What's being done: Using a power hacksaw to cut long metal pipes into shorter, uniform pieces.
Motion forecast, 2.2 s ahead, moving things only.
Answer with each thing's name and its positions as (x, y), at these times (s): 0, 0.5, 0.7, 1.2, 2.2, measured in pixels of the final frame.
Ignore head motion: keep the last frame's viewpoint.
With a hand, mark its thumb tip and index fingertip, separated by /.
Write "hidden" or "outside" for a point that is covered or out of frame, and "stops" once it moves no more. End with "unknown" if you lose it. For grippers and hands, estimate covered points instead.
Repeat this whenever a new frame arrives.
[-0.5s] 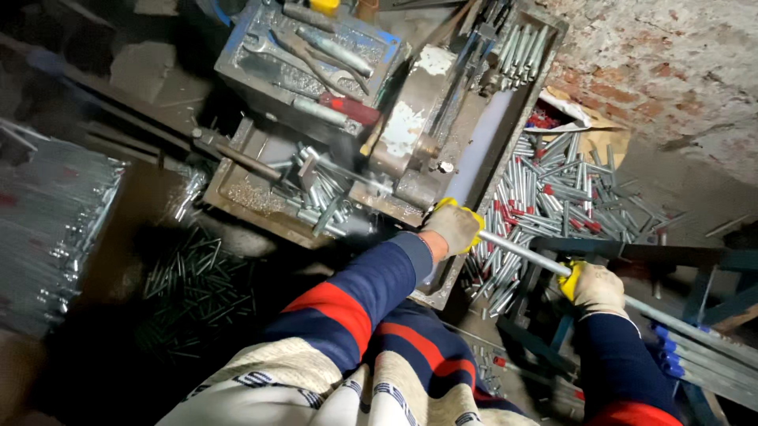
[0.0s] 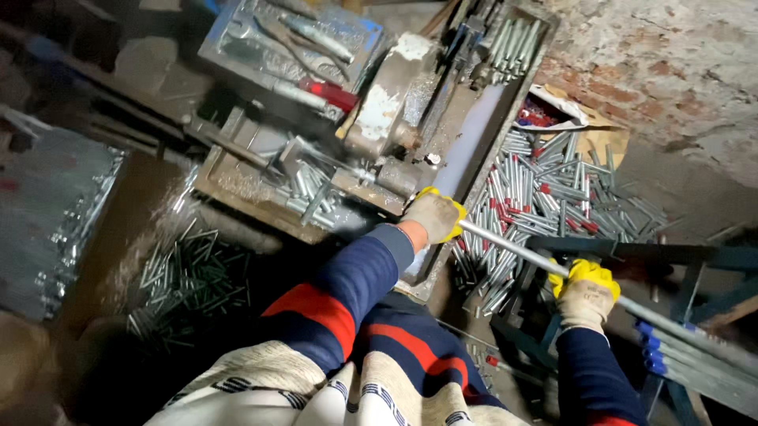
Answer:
right hand: (550, 275)/(577, 278) (559, 287)/(566, 289) (562, 286)/(575, 284) (586, 290)/(596, 275) (552, 273)/(556, 272)

